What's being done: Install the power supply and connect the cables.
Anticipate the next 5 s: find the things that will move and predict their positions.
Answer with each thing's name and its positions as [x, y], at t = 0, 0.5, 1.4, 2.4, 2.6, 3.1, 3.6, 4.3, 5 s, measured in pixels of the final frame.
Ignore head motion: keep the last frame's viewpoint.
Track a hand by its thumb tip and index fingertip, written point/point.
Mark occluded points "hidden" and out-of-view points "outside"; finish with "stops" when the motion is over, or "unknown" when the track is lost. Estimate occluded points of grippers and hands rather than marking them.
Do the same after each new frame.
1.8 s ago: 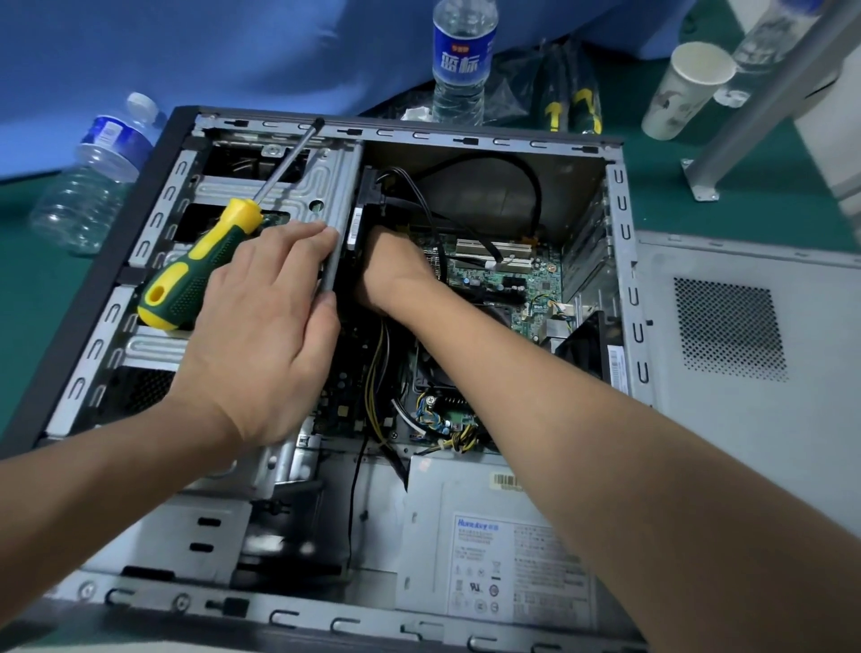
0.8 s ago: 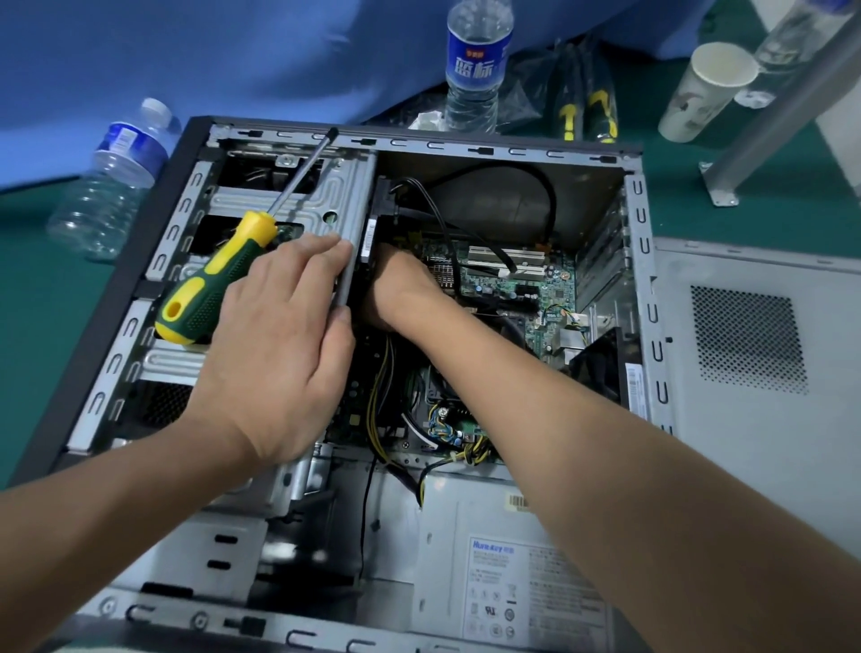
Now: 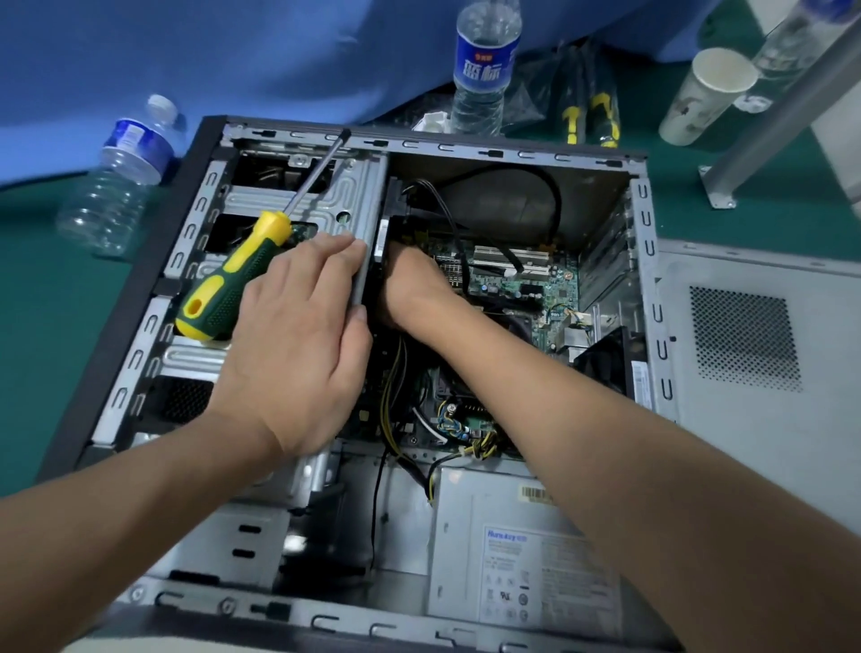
green and yellow screwdriver: [256, 249] [256, 249] [256, 249] [256, 249] [256, 249] [256, 249] [256, 249] [449, 292] [769, 371]
left hand: [357, 310]/[352, 249] [357, 311]/[354, 252] [362, 316]/[356, 261] [418, 475]/[390, 384] [462, 456]/[401, 398] [529, 533]/[454, 609] [504, 540]/[443, 576] [435, 386]/[445, 311] [645, 416]/[571, 457]
right hand: [374, 275]/[374, 273] [466, 325]/[465, 332] [582, 448]/[584, 435] [741, 457]/[718, 352] [652, 501]/[675, 430] [641, 500]/[620, 542] [617, 507]/[644, 478] [540, 381]/[546, 358] [747, 381]/[753, 394]

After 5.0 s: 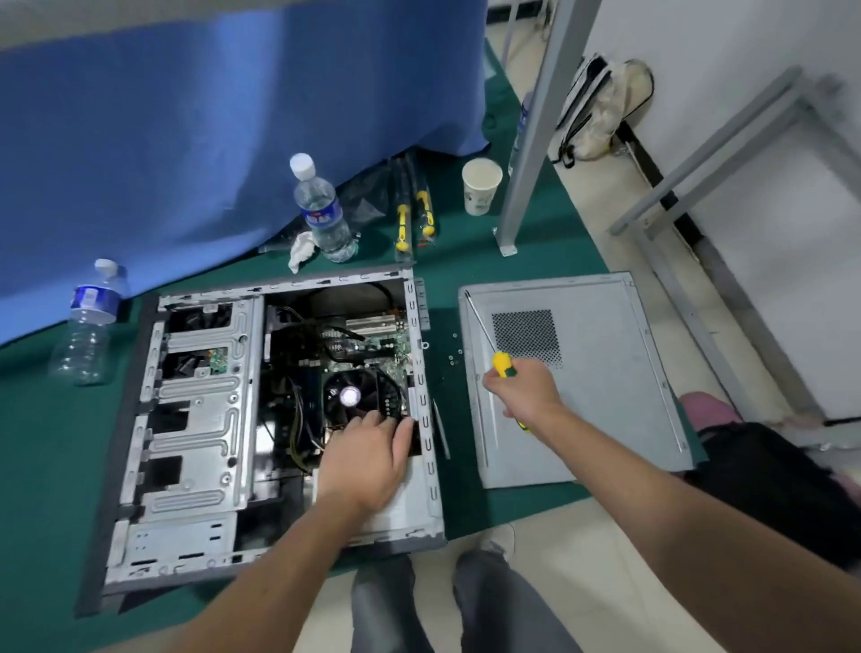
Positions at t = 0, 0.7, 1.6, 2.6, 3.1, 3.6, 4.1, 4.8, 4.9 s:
green and yellow screwdriver: [506, 369] [471, 346] [482, 448] [524, 492] [532, 495] [547, 474] [560, 447] [535, 457] [536, 463]
small metal screw: hidden hidden [448, 474] [397, 490] [403, 492] [435, 464] [466, 441] [448, 459] [449, 462]
left hand: [407, 417]/[394, 445] [405, 419]/[388, 453] [440, 469]/[441, 443] [398, 503]/[397, 482] [401, 500]/[402, 494] [437, 462]/[439, 451] [459, 439]/[459, 438] [445, 453]/[444, 452] [446, 455]/[444, 454]
right hand: [490, 379]/[492, 386] [463, 353]/[468, 358] [446, 456]/[449, 470] [507, 505]/[533, 512] [519, 509]/[548, 517] [575, 502]/[561, 493] [592, 466]/[582, 445] [566, 466]/[561, 449] [567, 470]/[561, 453]

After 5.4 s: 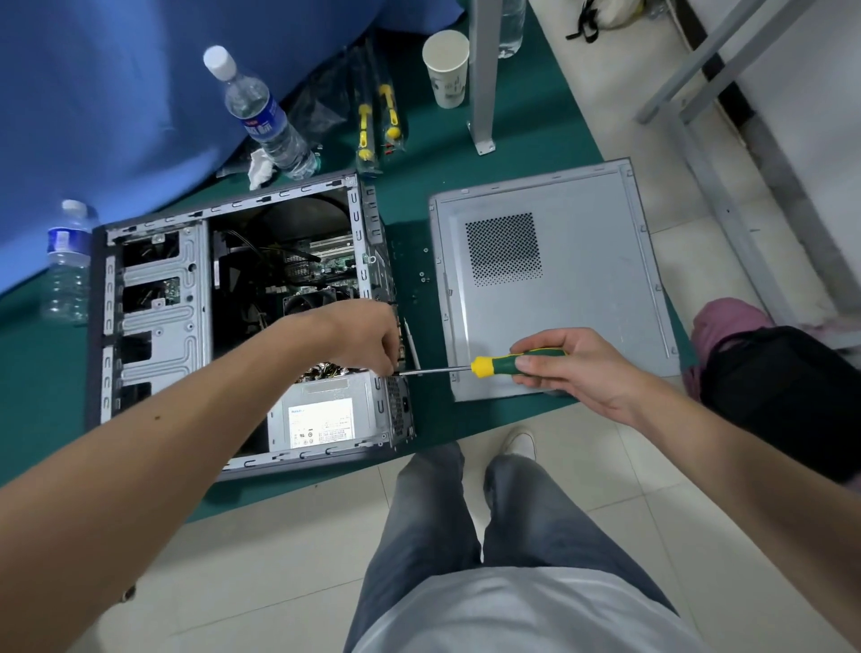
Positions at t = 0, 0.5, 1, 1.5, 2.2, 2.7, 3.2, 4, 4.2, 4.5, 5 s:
left hand: [395, 363]/[396, 367] [338, 364]/[305, 369] [332, 365]/[307, 389] [333, 366]/[311, 393] stops
right hand: [517, 364]/[514, 351] [508, 341]/[511, 358] [513, 332]/[523, 345] [517, 332]/[519, 344] [517, 339]/[517, 351] [517, 334]/[520, 345] [518, 322]/[525, 347] [519, 321]/[523, 349] [521, 334]/[521, 342] [519, 332]/[516, 333] [516, 328]/[523, 352]

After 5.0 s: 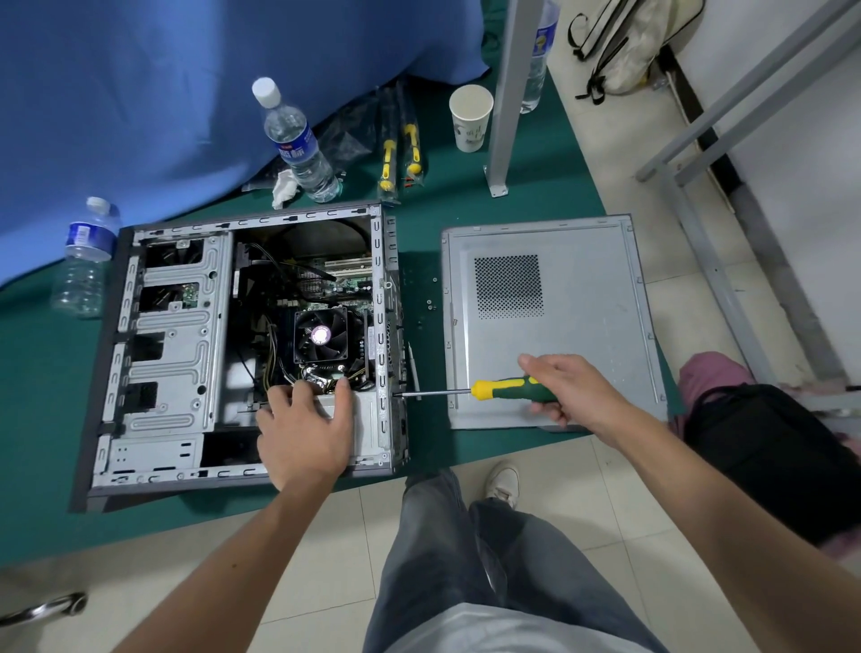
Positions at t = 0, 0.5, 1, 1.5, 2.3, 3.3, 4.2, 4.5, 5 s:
green and yellow screwdriver: [492, 389] [492, 384] [492, 385] [493, 389] [492, 388] [446, 291] [445, 293] [466, 344] [481, 419]
small metal screw: hidden hidden hidden hidden hidden hidden hidden [436, 358] [452, 442]
left hand: [341, 382]/[316, 407] [341, 382]/[316, 406] [341, 381]/[317, 408] [340, 381]/[318, 411] [341, 381]/[314, 405] [342, 367]/[327, 394] [340, 365]/[327, 392] [338, 359]/[329, 386] [423, 427]/[426, 413]
right hand: [518, 362]/[523, 385] [518, 371]/[518, 373] [518, 367]/[521, 380] [517, 360]/[519, 390] [514, 381]/[514, 383] [433, 309]/[436, 312] [435, 309]/[438, 312] [440, 359]/[445, 359] [448, 427]/[452, 440]

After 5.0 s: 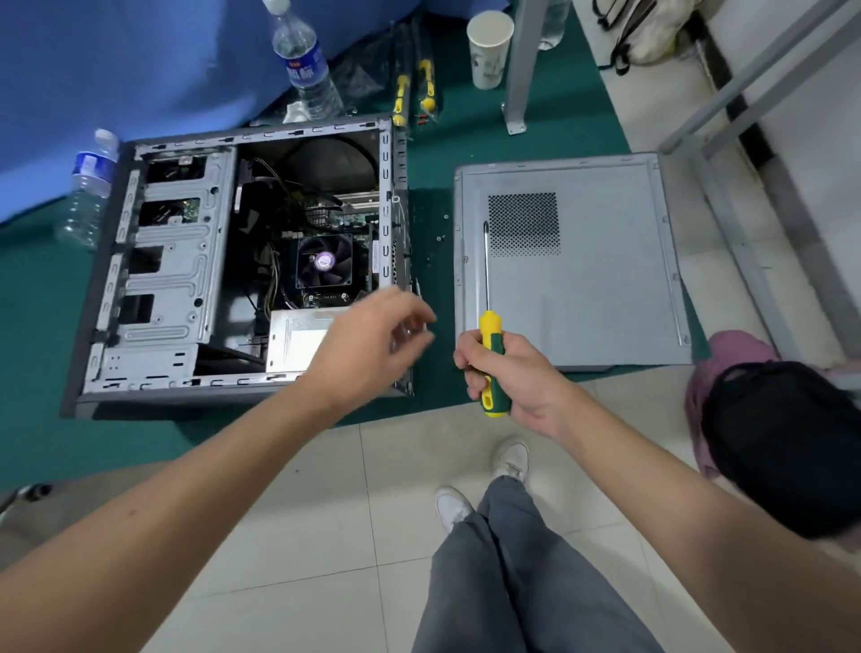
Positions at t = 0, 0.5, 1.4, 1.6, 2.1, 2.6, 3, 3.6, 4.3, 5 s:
green and yellow screwdriver: [491, 334] [513, 365] [545, 398] [552, 395] [555, 370] [545, 377] [512, 382] [505, 390] [501, 381] [498, 368]
small metal screw: [459, 358] [467, 360] [437, 355] [440, 366] [439, 342] [451, 370] [425, 383] [418, 390] stops
left hand: [428, 336]/[431, 321] [464, 367]/[466, 360] [435, 362]/[435, 356] [437, 369]/[440, 361] [429, 333]/[434, 334] [445, 368]/[446, 368] [422, 384]/[424, 380] [414, 386]/[414, 382] [381, 303]/[357, 283] [378, 302]/[361, 321]
right hand: [455, 342]/[458, 356] [474, 358]/[488, 392] [526, 398]/[563, 420] [539, 393]/[565, 403] [564, 386]/[569, 366] [568, 382]/[572, 368] [535, 388]/[539, 370] [527, 394]/[530, 377] [526, 363]/[528, 372] [521, 354]/[527, 357]

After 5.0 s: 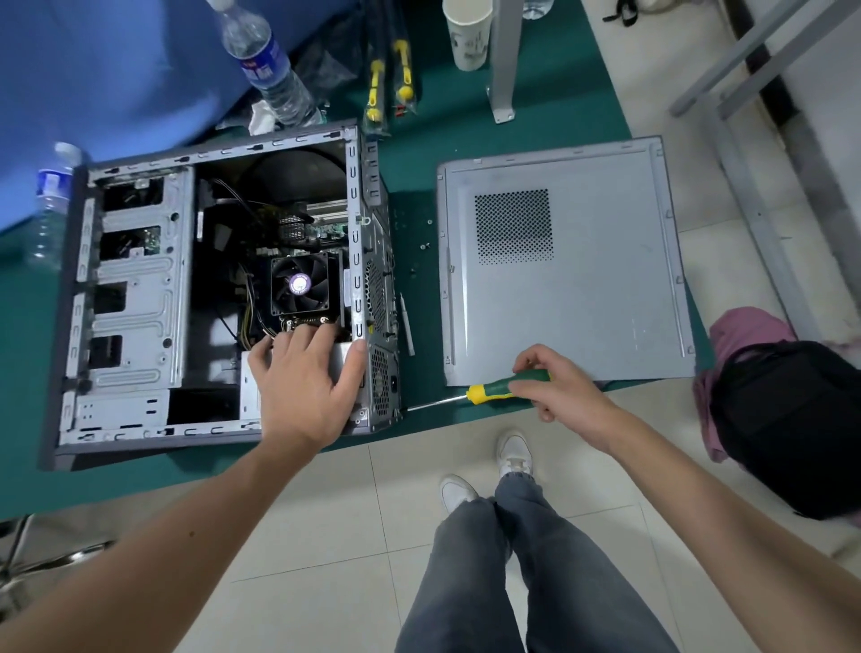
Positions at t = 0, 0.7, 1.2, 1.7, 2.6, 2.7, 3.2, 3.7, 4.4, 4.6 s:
right hand: [509, 376]/[517, 379] [512, 385]/[515, 382] [511, 375]/[519, 391] [506, 363]/[513, 381] [507, 376]/[510, 375] [508, 374]/[513, 375] [508, 376]/[517, 394] [509, 385]/[514, 403] [512, 383]/[514, 390] [514, 378]/[516, 394]

